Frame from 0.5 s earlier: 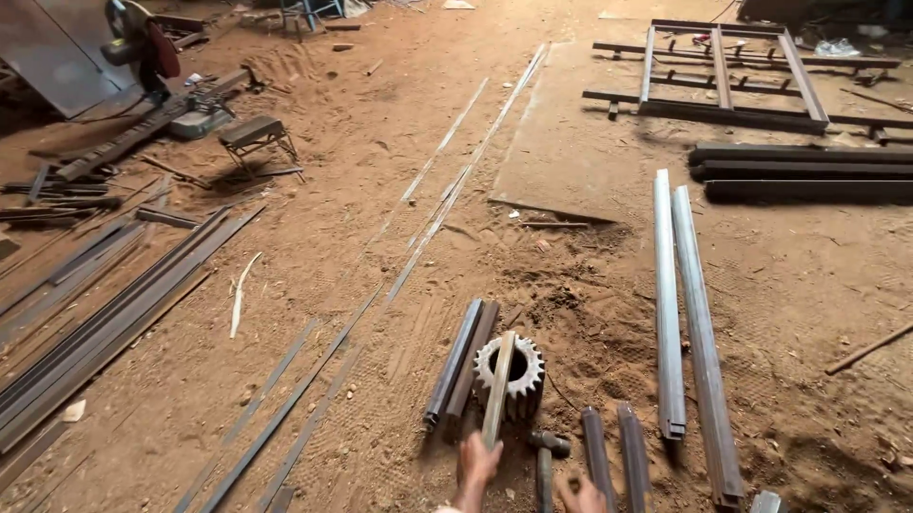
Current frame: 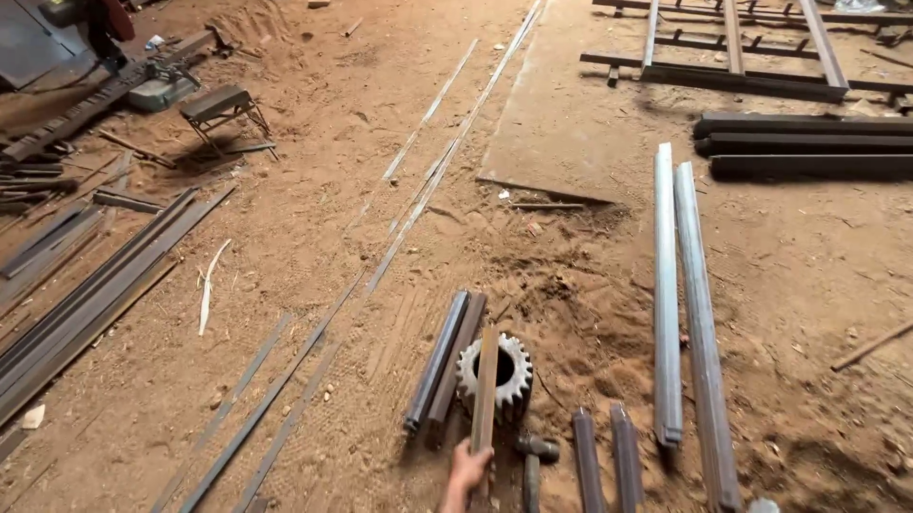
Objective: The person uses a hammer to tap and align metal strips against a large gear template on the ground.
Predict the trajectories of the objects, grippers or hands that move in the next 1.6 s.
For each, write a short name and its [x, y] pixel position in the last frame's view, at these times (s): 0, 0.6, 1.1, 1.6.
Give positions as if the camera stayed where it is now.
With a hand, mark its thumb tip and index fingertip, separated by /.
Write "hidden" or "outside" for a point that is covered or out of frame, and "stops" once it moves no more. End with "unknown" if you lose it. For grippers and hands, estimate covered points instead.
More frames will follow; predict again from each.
short rusty metal angle strip: [485, 390] [497, 401] [512, 379] [513, 374]
metal hammer: [532, 475] [542, 495] outside outside
left hand: [492, 447]/[479, 436] [512, 433]/[506, 433] [506, 375]/[531, 388] [511, 368]/[524, 383]

